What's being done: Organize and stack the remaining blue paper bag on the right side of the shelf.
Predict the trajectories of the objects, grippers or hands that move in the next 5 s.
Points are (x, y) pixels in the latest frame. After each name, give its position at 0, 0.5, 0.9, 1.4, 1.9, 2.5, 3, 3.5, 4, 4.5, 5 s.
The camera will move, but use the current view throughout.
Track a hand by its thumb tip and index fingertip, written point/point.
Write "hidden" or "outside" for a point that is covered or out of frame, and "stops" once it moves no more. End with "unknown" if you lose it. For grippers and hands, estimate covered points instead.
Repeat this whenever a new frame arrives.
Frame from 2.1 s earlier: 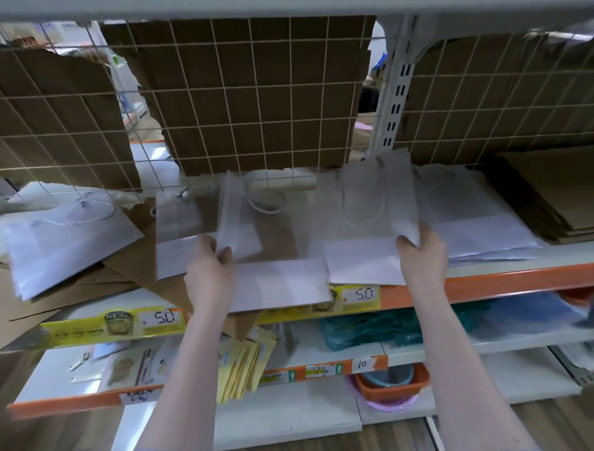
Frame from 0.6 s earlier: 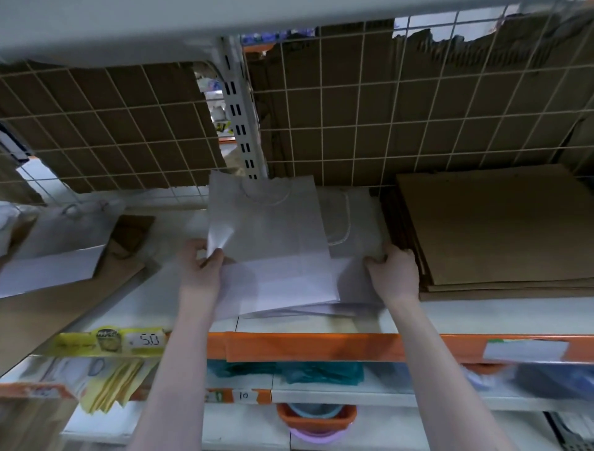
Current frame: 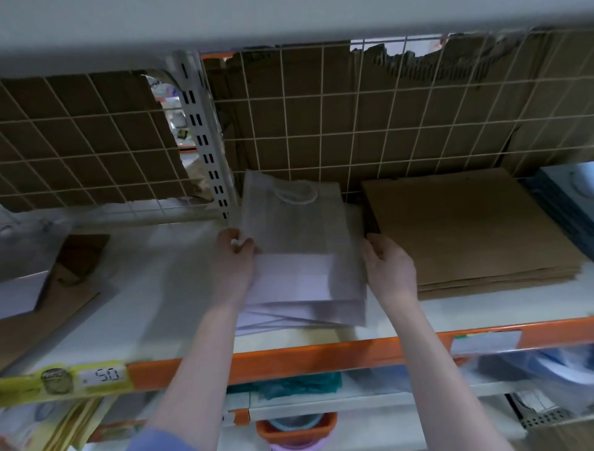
translucent white bag with white handles: (295, 240) (303, 255) (289, 252) (287, 243) stops
translucent white bag with knotted handles: (20, 270) (20, 270) (20, 270) (20, 270) (20, 270) (20, 270) (21, 277) (35, 274) (49, 278) stops
left hand: (249, 240)/(244, 233) (258, 251)/(246, 239) (252, 253)/(243, 231) (232, 252)/(213, 232) (102, 296)/(91, 291) outside outside outside outside outside outside
right hand: (368, 236)/(365, 233) (352, 257)/(351, 253) (338, 253)/(335, 235) (327, 250)/(330, 229) (213, 271)/(217, 257) outside/(19, 278) outside/(44, 262) (14, 297)/(61, 273) (35, 294)/(75, 264) (33, 301)/(67, 275) (37, 300)/(65, 276)

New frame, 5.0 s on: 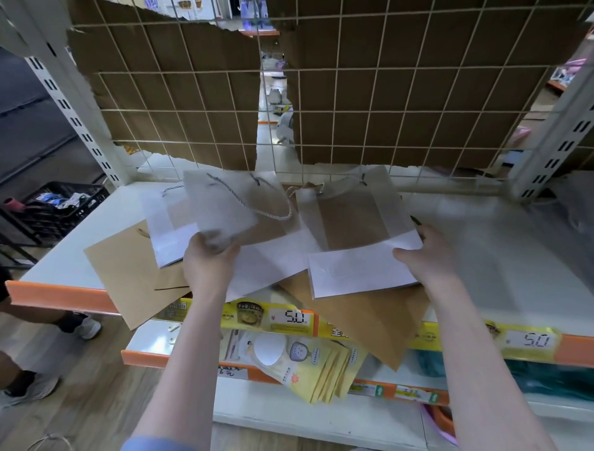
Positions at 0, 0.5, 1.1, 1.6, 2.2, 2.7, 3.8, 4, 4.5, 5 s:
translucent white bag with knotted handles: (357, 234) (369, 234) (425, 232) outside outside outside hidden hidden hidden hidden
translucent white bag with striped rope handle: (252, 232) (244, 216) (296, 225) (451, 228) (551, 229) (554, 225) (593, 234) (579, 240) (577, 223) (577, 223)
left hand: (235, 241)/(218, 234) (211, 236)/(208, 230) (262, 240)/(258, 233) (445, 234)/(435, 218) (581, 238)/outside outside outside outside outside (522, 276)/(493, 254)
right hand: (394, 251)/(403, 232) (411, 259)/(421, 237) (483, 258)/(496, 235) outside outside outside outside outside outside outside

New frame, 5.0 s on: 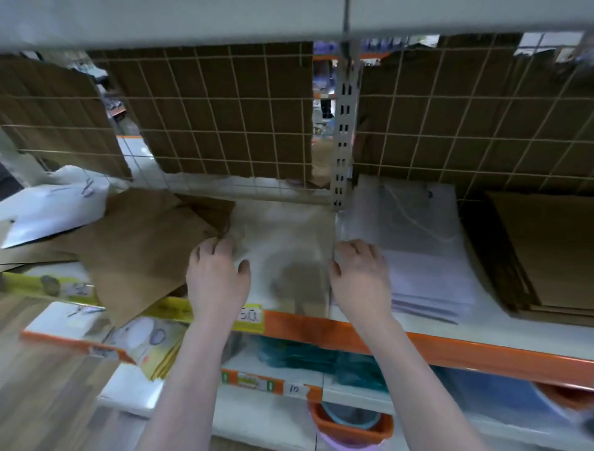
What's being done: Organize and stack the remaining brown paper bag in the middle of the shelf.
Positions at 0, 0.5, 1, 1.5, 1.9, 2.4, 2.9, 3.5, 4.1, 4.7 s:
translucent white bag with looped cord handle: (54, 209) (54, 209) (54, 209) (54, 209) (54, 209) (55, 213) (50, 210) (84, 219) (117, 224) (120, 229)
brown paper bag: (139, 251) (139, 251) (164, 243) (174, 233) (164, 230) (164, 231) (175, 234) (185, 237) (192, 241) (209, 238)
left hand: (239, 262)/(228, 245) (73, 265)/(64, 249) (96, 233)/(84, 213) (112, 220)/(100, 208) (83, 223)/(79, 212) (72, 231)/(78, 217) (65, 223)/(79, 219) (85, 254)/(103, 250) (108, 237)/(67, 225) (82, 227)/(83, 222)
right hand: (334, 274)/(339, 267) (160, 263)/(186, 248) (162, 250)/(181, 232) (178, 237)/(203, 222) (178, 238)/(223, 225) (183, 238)/(218, 222) (197, 239)/(230, 218) (196, 240)/(229, 220) (198, 243)/(246, 227) (245, 242)/(254, 217)

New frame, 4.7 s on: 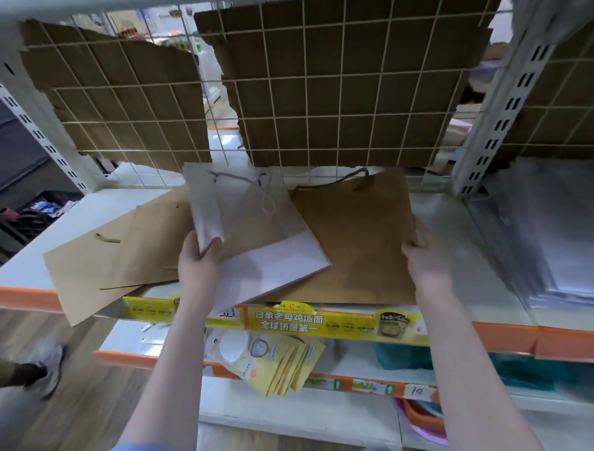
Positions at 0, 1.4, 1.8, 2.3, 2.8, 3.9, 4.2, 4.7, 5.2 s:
translucent white bag with looped cord handle: (252, 237) (572, 233) (564, 232) (552, 235) (555, 236) outside stops
brown paper bag: (343, 240) outside outside outside outside outside outside outside outside
left hand: (216, 238)/(215, 232) (552, 228)/(540, 227) (539, 223)/(542, 222) (533, 230)/(528, 220) (551, 226)/(507, 209) outside outside outside outside
right hand: (403, 243)/(405, 213) outside outside outside outside outside outside outside outside

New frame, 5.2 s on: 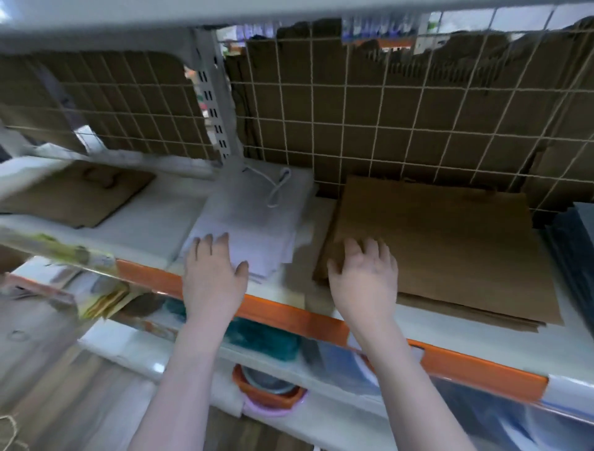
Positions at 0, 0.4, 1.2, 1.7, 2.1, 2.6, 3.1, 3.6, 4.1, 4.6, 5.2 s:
brown paper bag with rope handle on top: (82, 192) (82, 192) (82, 192) (79, 196) (83, 195) (80, 192) (85, 198) (83, 197) (87, 189) (85, 197) (47, 244)
brown paper bag: hidden hidden hidden hidden (31, 185) (31, 185) (31, 185) (35, 183) (17, 173) outside outside
tan paper bag with punched holes: hidden hidden outside (5, 183) (7, 183) outside outside outside stops
left hand: (240, 263)/(220, 236) (72, 281)/(56, 265) (12, 198)/(3, 190) (21, 188)/(9, 192) (16, 188)/outside outside (7, 185)/(0, 189) (37, 181)/(37, 183) (21, 172)/(22, 170) outside outside
right hand: (333, 275)/(347, 259) (160, 264)/(182, 246) (87, 199)/(116, 193) (88, 201)/(129, 181) (89, 198)/(127, 197) (99, 195)/(120, 188) (103, 201)/(127, 193) (102, 200)/(124, 194) (108, 197)/(129, 188) (119, 191)/(133, 180) (71, 246)/(104, 250)

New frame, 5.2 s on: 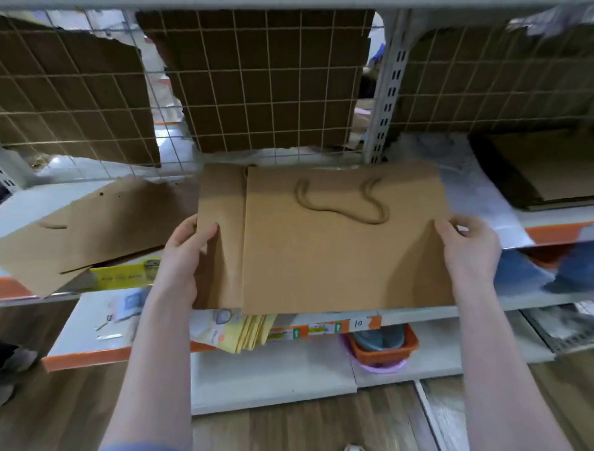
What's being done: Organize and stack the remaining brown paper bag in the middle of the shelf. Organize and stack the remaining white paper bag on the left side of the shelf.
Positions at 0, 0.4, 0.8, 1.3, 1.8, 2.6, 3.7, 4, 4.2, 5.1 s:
brown paper bag with rope handle on top: (345, 238) (476, 235) outside outside outside (581, 167) (586, 171) (586, 171) (586, 171) hidden
brown paper bag: (226, 235) (367, 223) (567, 222) (567, 183) (556, 156) (530, 168) hidden hidden hidden hidden
left hand: (215, 221)/(214, 215) (353, 206)/(352, 197) (548, 210)/(552, 206) (570, 169)/(548, 165) (556, 148)/(531, 147) (522, 163)/(499, 159) (555, 167)/(535, 153) (531, 194)/(511, 176) (491, 211)/(467, 193) (225, 242)/(194, 233)
right hand: (441, 215)/(447, 216) outside outside outside outside outside outside (575, 190)/(577, 182) (542, 200)/(540, 192) (305, 210)/(305, 202)

